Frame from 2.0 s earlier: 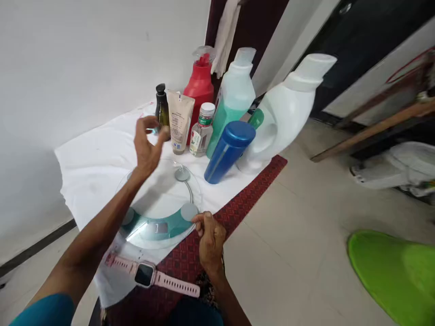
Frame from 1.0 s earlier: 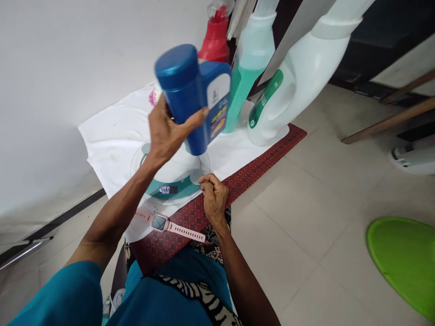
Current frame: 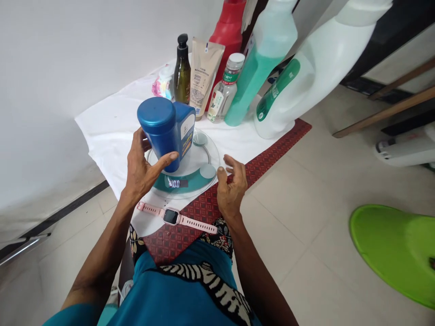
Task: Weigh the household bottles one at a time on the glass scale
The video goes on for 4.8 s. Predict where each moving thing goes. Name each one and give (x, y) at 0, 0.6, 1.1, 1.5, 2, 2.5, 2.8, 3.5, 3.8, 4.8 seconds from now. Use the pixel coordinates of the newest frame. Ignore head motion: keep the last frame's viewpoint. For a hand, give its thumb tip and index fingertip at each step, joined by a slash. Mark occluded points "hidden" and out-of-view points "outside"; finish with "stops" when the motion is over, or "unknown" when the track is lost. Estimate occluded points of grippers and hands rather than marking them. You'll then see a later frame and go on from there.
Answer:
blue shampoo bottle: (168, 132) (166, 133) (79, 86) (84, 85) (79, 82) stops
beige squeeze tube: (204, 76) (204, 76) (204, 76) (204, 76) (204, 76) (205, 69) (196, 62) (174, 121) (175, 119) (129, 93)
left hand: (178, 154)/(156, 131) (176, 150)/(160, 150) (100, 93)/(79, 96) (105, 85)/(78, 92) (118, 82)/(80, 76) (215, 76)/(198, 64) (213, 69)/(188, 57) (195, 138)/(171, 107) (157, 137)/(145, 124) (164, 119)/(139, 111)
right hand: (220, 166)/(220, 157) (218, 157)/(217, 150) (218, 156)/(217, 149) (219, 156)/(218, 149) (219, 154)/(217, 147) (220, 153)/(217, 146) (219, 154)/(217, 146) (215, 156)/(216, 148) stops

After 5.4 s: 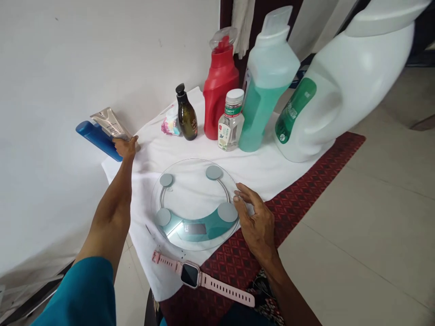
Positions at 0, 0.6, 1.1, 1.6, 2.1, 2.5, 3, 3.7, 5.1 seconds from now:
dark olive pump bottle: (187, 115) (187, 115) (184, 112) (182, 177) (185, 180) (184, 173) (187, 172) (113, 146) (117, 152)
left hand: (140, 136)/(125, 136) (175, 114)/(149, 104) (178, 91)/(174, 101) (192, 167)/(178, 162) (186, 193)/(177, 169) (126, 212)/(132, 211) (206, 194)/(179, 170) (126, 153)/(112, 154) (156, 169)/(158, 172)
right hand: (235, 195)/(234, 185) (236, 195)/(235, 183) (236, 195)/(235, 182) (234, 196)/(233, 183) (233, 196)/(234, 183) (234, 197)/(234, 183) (235, 196)/(234, 185) (234, 196)/(235, 185) (221, 117)/(240, 101)

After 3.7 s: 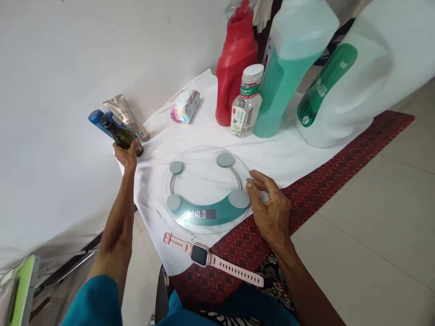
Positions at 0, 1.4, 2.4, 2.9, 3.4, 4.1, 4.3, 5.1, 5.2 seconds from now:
small clear bottle with white cap: (247, 102) (244, 113) (186, 164) (198, 158) (192, 160) (152, 117) (150, 118) stops
pink wipes pack: (185, 106) (185, 106) (185, 106) (185, 106) (185, 106) (185, 106) (185, 106) (186, 117) (187, 117)
left hand: (136, 142)/(123, 144) (165, 158)/(167, 161) (166, 162)/(168, 161) stops
right hand: (247, 183)/(248, 172) (234, 100)/(257, 81) (169, 160)/(182, 143) (215, 161)/(229, 155) (181, 179)/(194, 159) (149, 127)/(156, 115) (149, 127)/(156, 115) (179, 120)/(193, 104) (182, 118)/(195, 103)

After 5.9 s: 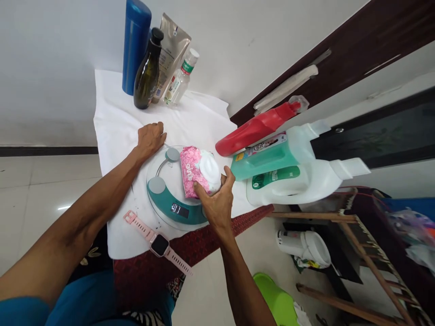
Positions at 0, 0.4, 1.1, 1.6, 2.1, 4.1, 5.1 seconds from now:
pink wipes pack: (200, 171) (201, 172) (202, 170) (173, 116) (162, 106) stops
red detergent bottle: (258, 129) (258, 129) (258, 129) (258, 129) (258, 129) (260, 132) (239, 178)
left hand: (162, 134)/(162, 133) (162, 135)/(162, 133) (163, 135)/(163, 133) (156, 115)/(159, 119) (162, 117)/(160, 126) (169, 131)/(163, 139) (168, 128)/(163, 136)
right hand: (193, 183)/(222, 165) (238, 191)/(237, 190) (196, 173)/(219, 165) (171, 115)/(189, 111) (206, 116)/(223, 111) (264, 123)/(252, 138) (239, 188)/(236, 199)

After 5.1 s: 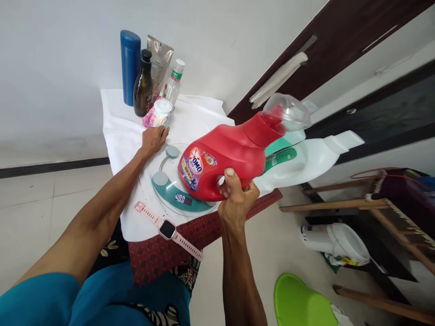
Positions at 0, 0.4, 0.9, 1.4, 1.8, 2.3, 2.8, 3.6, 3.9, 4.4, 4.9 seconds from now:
red detergent bottle: (228, 158) (226, 155) (226, 155) (232, 151) (236, 110) (215, 89) (218, 78) (226, 55) stops
translucent bottle of green liquid: (285, 139) (285, 139) (285, 139) (285, 139) (285, 139) (285, 139) (285, 139) (277, 128) (280, 105) (233, 140) (228, 137)
left hand: (168, 129)/(164, 137) (167, 129)/(163, 139) (256, 207)/(233, 194) (255, 169)/(221, 184) (255, 106)/(214, 135) (219, 73)/(203, 96) unknown
right hand: (228, 166)/(229, 178) (257, 192)/(244, 188) (242, 188)/(230, 196) (234, 188)/(228, 198) (232, 186)/(228, 197) (230, 185)/(227, 193) (223, 184)/(223, 191) (222, 182)/(221, 187) (227, 182)/(222, 188) (230, 182)/(222, 189) (231, 184)/(222, 191)

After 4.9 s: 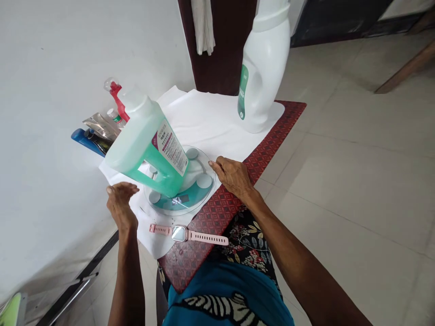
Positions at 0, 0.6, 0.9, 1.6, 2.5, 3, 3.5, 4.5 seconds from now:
translucent bottle of green liquid: (150, 147) (150, 147) (150, 145) (149, 101) (152, 111) stops
large white detergent jug: (264, 68) (264, 68) (264, 68) (264, 68) (264, 68) (262, 69) (216, 104) (156, 152)
left hand: (107, 186)/(129, 188) (127, 190)/(131, 191) (136, 169)/(152, 182) (139, 87)/(143, 114) (130, 178)/(119, 180) (135, 189)/(119, 193) unknown
right hand: (208, 162)/(214, 171) (184, 166)/(191, 173) (203, 161)/(208, 172) (225, 159)/(229, 173) (247, 114)/(269, 103) (255, 77)/(259, 87) (217, 110)/(243, 139) (153, 159)/(174, 175)

